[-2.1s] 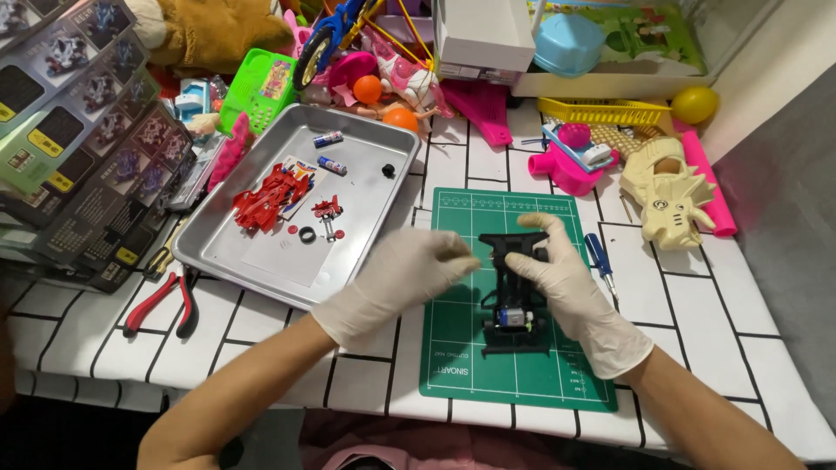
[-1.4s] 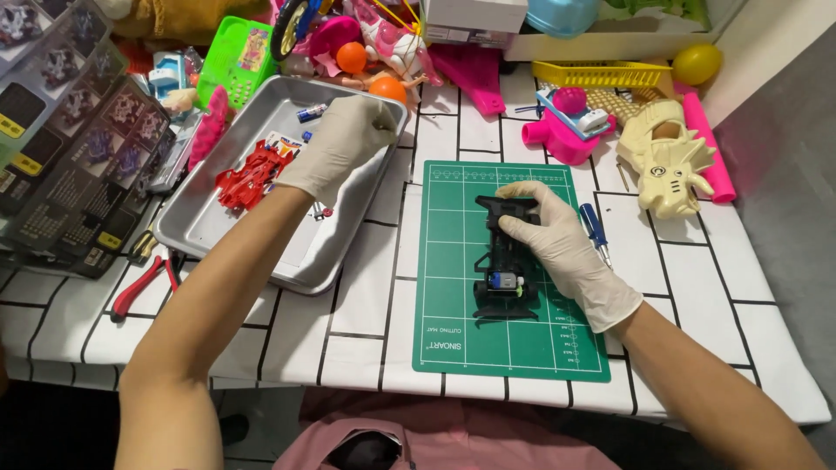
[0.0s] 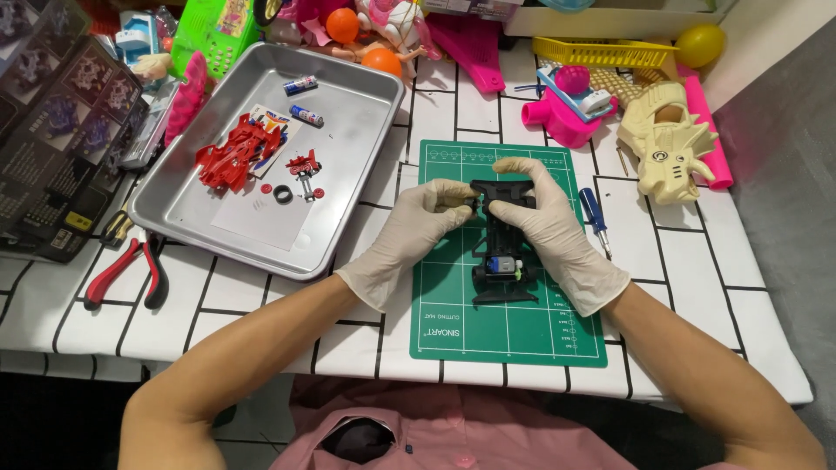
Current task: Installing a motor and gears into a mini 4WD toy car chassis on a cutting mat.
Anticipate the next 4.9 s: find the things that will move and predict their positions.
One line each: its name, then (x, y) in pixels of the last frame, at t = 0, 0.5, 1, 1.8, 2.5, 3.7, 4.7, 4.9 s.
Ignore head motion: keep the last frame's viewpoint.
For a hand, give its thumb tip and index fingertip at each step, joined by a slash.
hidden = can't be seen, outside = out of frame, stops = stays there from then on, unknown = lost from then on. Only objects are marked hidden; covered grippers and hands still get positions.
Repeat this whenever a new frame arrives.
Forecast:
left hand: (476, 212)/(473, 192) (480, 214)/(477, 193) (485, 216)/(477, 197) (485, 221)/(477, 200) (478, 211)/(473, 213) (479, 206)/(474, 215) (484, 219)/(475, 216) (481, 207)/(477, 222)
right hand: (482, 209)/(496, 166) (487, 208)/(500, 180) (484, 207)/(488, 194) (484, 212)/(487, 199) stops

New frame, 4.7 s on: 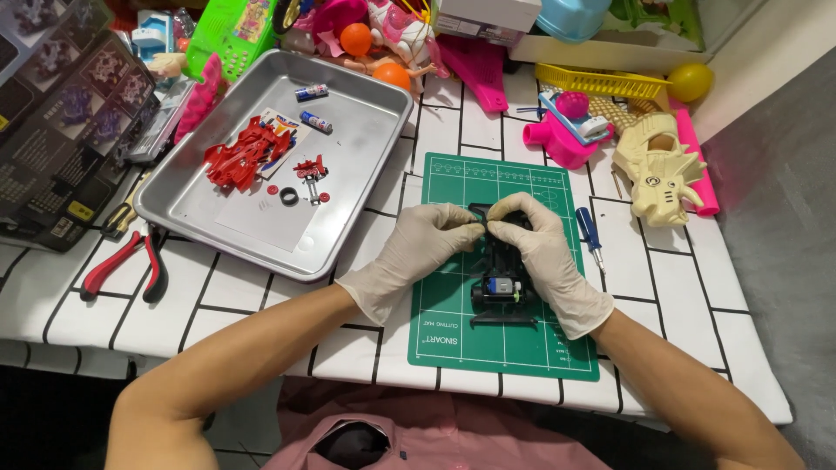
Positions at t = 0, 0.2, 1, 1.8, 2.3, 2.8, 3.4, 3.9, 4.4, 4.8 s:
black rubber tire ring: (289, 196) (289, 196) (289, 196) (289, 196) (289, 196) (289, 196) (347, 180) (405, 163) (465, 216) (477, 222)
left hand: (487, 230)/(478, 227) (485, 218)/(480, 233) (487, 230)/(481, 225) (486, 233)/(480, 229) (479, 227)/(478, 235) (471, 229)/(460, 230) (275, 193)/(300, 178) (409, 170)/(419, 149) (469, 224)/(471, 202) (478, 227)/(476, 204)
right hand: (484, 225)/(488, 215) (487, 224)/(491, 213) (485, 224)/(489, 213) (483, 228)/(487, 217) (483, 226)/(487, 215) (486, 227)/(490, 216) (489, 226)/(494, 209) (479, 219)/(487, 201) (480, 224)/(502, 173) (484, 228)/(513, 163)

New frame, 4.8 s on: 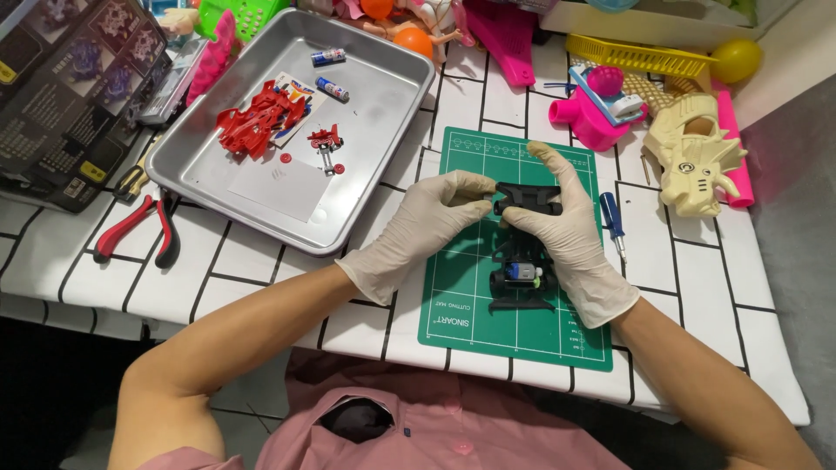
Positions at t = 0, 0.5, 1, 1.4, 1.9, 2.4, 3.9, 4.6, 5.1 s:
left hand: (498, 208)/(498, 184) (502, 214)/(497, 191) (502, 218)/(496, 196) (501, 221)/(494, 201) (498, 220)/(495, 199) (502, 225)/(495, 199) (502, 222)/(500, 212) (506, 218)/(498, 206) (495, 218)/(498, 208)
right hand: (505, 209)/(541, 141) (505, 210)/(536, 150) (497, 213)/(528, 158) (488, 214)/(519, 160) (483, 218)/(512, 166) (494, 217)/(524, 164) (497, 218)/(521, 184) (498, 216)/(525, 184) (488, 220)/(512, 191)

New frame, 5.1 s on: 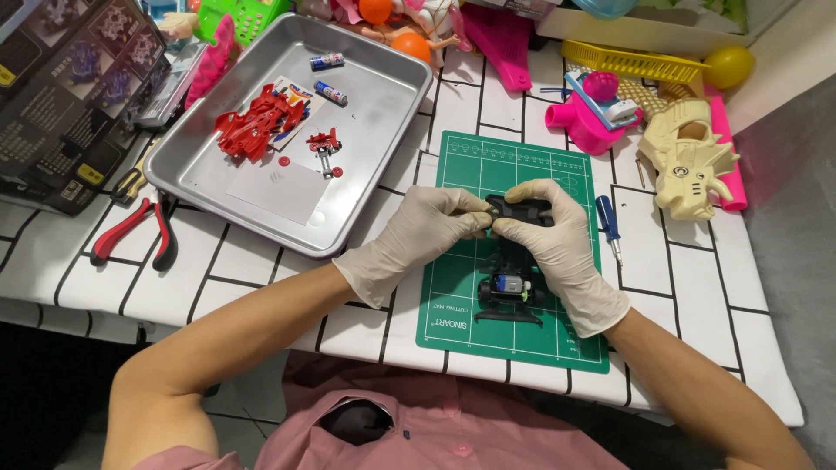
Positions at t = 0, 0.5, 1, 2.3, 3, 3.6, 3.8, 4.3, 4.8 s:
left hand: (492, 221)/(495, 211) (499, 232)/(495, 215) (498, 232)/(493, 216) (494, 227)/(494, 212) (497, 231)/(492, 218) stops
right hand: (485, 223)/(509, 194) (487, 225)/(508, 200) (493, 223)/(514, 198) (496, 222)/(520, 202) (494, 222)/(516, 203) (500, 220)/(524, 201) stops

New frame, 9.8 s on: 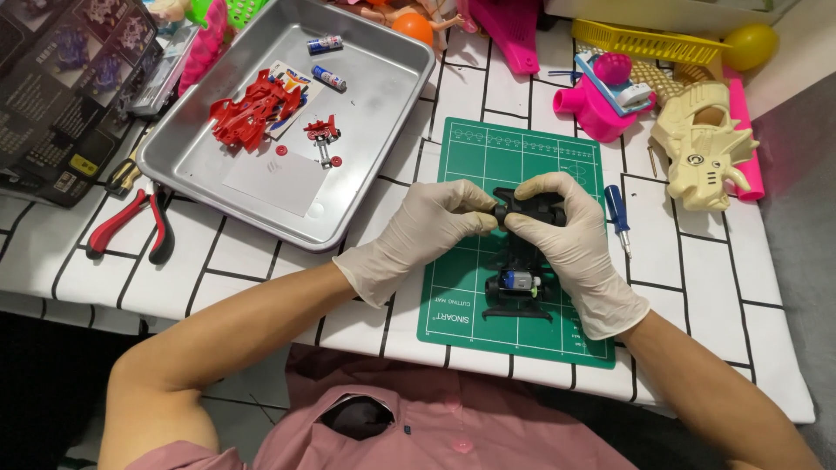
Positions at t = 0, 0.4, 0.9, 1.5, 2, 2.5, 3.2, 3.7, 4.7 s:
left hand: (499, 225)/(498, 204) (499, 228)/(497, 211) (507, 215)/(502, 188) (505, 228)/(500, 201) (506, 225)/(499, 200) (505, 214)/(504, 189) (511, 214)/(506, 186) (500, 207)/(499, 182) (503, 214)/(500, 191)
right hand: (501, 217)/(520, 194) (496, 218)/(516, 196) (503, 205)/(524, 180) (498, 215)/(522, 171) (509, 207)/(534, 162) (513, 205)/(538, 161) (519, 205)/(543, 159) (528, 200)/(535, 147) (516, 227)/(535, 158)

